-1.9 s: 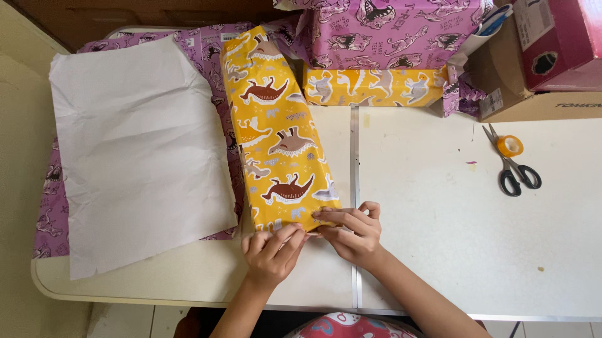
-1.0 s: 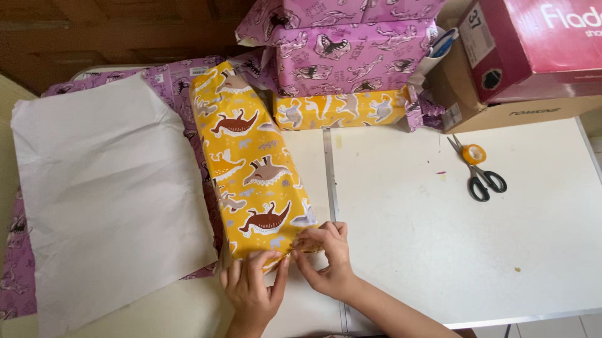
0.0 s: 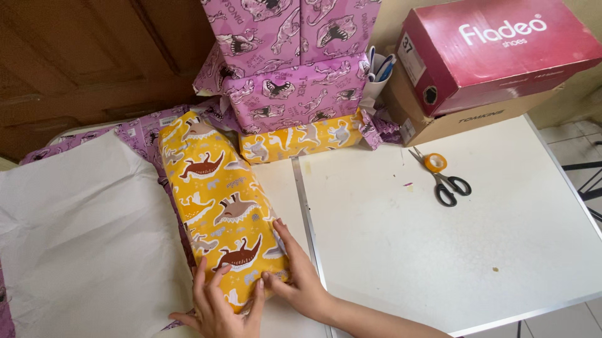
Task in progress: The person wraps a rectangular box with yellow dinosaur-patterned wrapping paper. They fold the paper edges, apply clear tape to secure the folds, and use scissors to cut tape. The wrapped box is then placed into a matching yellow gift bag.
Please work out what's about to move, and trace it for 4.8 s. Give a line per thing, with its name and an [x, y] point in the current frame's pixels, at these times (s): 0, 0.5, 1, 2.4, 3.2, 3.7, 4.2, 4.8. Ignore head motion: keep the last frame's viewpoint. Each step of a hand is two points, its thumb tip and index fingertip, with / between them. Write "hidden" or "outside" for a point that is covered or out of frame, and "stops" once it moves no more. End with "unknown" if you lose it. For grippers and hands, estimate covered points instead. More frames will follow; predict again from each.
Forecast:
long box in yellow dinosaur wrapping paper: [222, 204] [220, 208] [240, 224] stops
small orange tape roll: [435, 162] [435, 162] [406, 169] [337, 186] [331, 186] [337, 181] [336, 187] [337, 187]
left hand: [260, 284]/[224, 267] [247, 285]/[235, 261] [283, 257]/[293, 241] [329, 201]/[334, 171] [322, 191]/[334, 167] [332, 192]/[335, 164] [331, 196]/[337, 168] [329, 199]/[338, 172]
right hand: [265, 276]/[277, 222] [377, 182]/[389, 160] [402, 183]/[405, 176] [337, 191]/[334, 171] [336, 191]/[332, 189] [349, 186]/[346, 174] [345, 192]/[345, 182] [343, 193]/[347, 180]

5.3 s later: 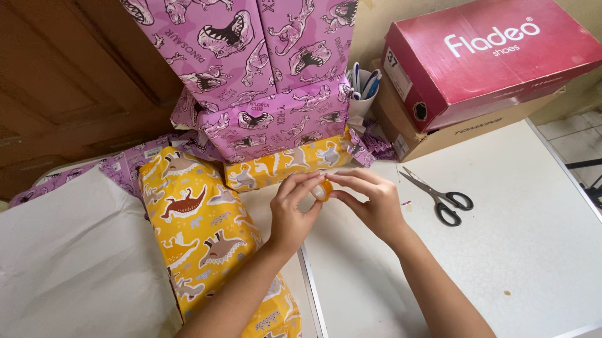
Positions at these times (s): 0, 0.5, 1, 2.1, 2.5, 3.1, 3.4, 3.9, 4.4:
small orange tape roll: [322, 190] [322, 196] [325, 200] [322, 195] [323, 195] [325, 200] [325, 208] [322, 213] [326, 220]
left hand: [319, 202]/[323, 175] [322, 204]/[327, 176] [325, 208]/[328, 183] [330, 208]/[318, 172] [331, 213]/[323, 179] [338, 205]/[324, 188] [335, 204]/[325, 195] [337, 217]/[337, 196] [337, 219]/[339, 197]
right hand: [331, 195]/[330, 175] [335, 199]/[334, 190] [338, 194]/[334, 187] [340, 191]/[334, 171] [336, 194]/[337, 186] [337, 184]/[340, 181] [344, 182]/[348, 178] [345, 192]/[345, 185] [399, 186]/[407, 180]

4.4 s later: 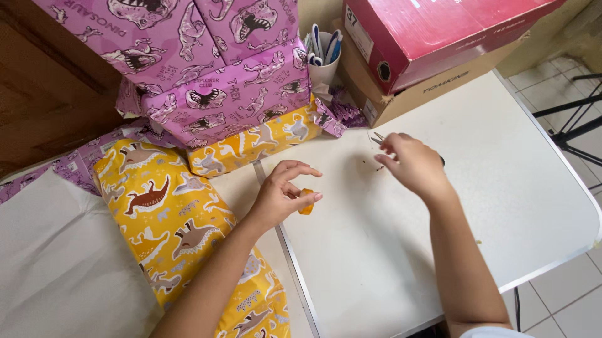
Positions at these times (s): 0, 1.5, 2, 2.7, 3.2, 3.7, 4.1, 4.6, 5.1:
small orange tape roll: [306, 201] [308, 207] [308, 216] [311, 215] [312, 215] [306, 221] [310, 215] [302, 184] [302, 184]
black-handled scissors: [408, 156] [367, 212] [351, 213] [353, 219] [354, 217] [360, 224] [364, 217] [362, 173] [351, 175]
piece of clear tape: hidden hidden hidden hidden hidden [326, 178] [322, 162] [288, 135] [284, 134]
left hand: [317, 198]/[317, 176] [320, 213]/[322, 182] [320, 222]/[325, 192] [323, 219]/[329, 193] [321, 216]/[329, 192] [319, 221]/[331, 182] [322, 219]/[325, 165] [313, 197]/[283, 137] [314, 203]/[281, 138]
right hand: [379, 158]/[387, 150] [377, 235]/[396, 223] [361, 237]/[388, 220] [363, 243]/[372, 233] [363, 251]/[357, 231] [370, 248]/[358, 238] [373, 250]/[366, 232] [369, 195]/[387, 176] [353, 196]/[356, 182]

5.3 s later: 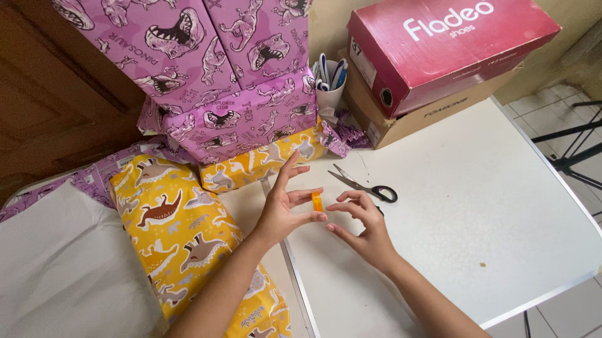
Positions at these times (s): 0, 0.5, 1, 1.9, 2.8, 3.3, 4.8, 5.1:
long box in yellow dinosaur wrapping paper: [192, 243] [192, 243] [192, 243] [192, 243] [192, 243] [190, 232] [179, 231] [179, 232]
small orange tape roll: [317, 202] [332, 210] [388, 193] hidden [357, 188] stops
piece of clear tape: [297, 152] [307, 167] [308, 169] [337, 196] [266, 240] hidden hidden hidden
left hand: [324, 218]/[294, 152] [330, 219]/[305, 162] [327, 211]/[324, 186] [329, 216]/[334, 190] outside/[256, 337] [276, 327]/[271, 304] [259, 305]/[258, 304] [259, 304]/[259, 303]
right hand: [329, 229]/[331, 211] [332, 229]/[337, 218] [376, 200]/[391, 195] [347, 203]/[351, 197] [292, 281]/[273, 255] [283, 283]/[267, 259] [290, 289]/[296, 317] [285, 286]/[291, 298]

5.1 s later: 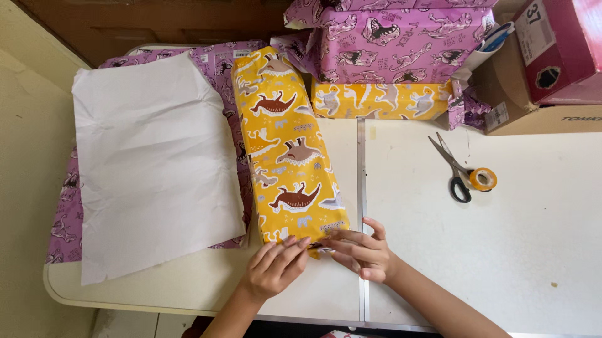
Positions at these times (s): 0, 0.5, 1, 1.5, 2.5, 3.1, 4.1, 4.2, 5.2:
left hand: [300, 251]/[301, 249] [306, 241]/[300, 245] [316, 236]/[311, 232] [320, 225]/[315, 224] [302, 245]/[297, 222] [316, 252]/[319, 230] [330, 237]/[321, 222] [330, 237]/[321, 222] [331, 236]/[320, 230]
right hand: [330, 246]/[347, 258] [321, 236]/[353, 218] [328, 231]/[362, 211] [329, 221]/[379, 176] [331, 212]/[376, 176] [328, 214]/[372, 180] [336, 232]/[337, 225] [334, 232]/[337, 226] [331, 233]/[337, 229]

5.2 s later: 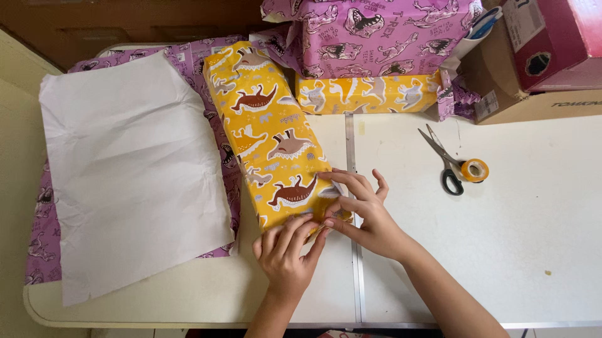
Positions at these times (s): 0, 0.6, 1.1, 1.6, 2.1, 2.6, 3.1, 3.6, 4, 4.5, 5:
long box in yellow dinosaur wrapping paper: [275, 140] [274, 142] [275, 143] [275, 142] [274, 142] [271, 147] [270, 150] [265, 148] [314, 126] [400, 171] [401, 126]
left hand: [324, 229]/[313, 224] [321, 230]/[313, 225] [320, 230]/[311, 231] [321, 234]/[318, 223] [318, 232]/[317, 207] [299, 237]/[258, 220] [268, 212]/[250, 187] [284, 243]/[263, 215] [310, 225]/[276, 193] [351, 183]/[314, 120] [360, 197]/[332, 96]
right hand: [324, 227]/[330, 222] [324, 221]/[330, 219] [321, 222]/[324, 218] [316, 205]/[343, 155] [331, 200]/[331, 173] [326, 205]/[329, 168] [307, 193]/[315, 154] [325, 228]/[329, 163] [342, 217]/[384, 162] [370, 221]/[386, 186] [360, 194]/[372, 166]

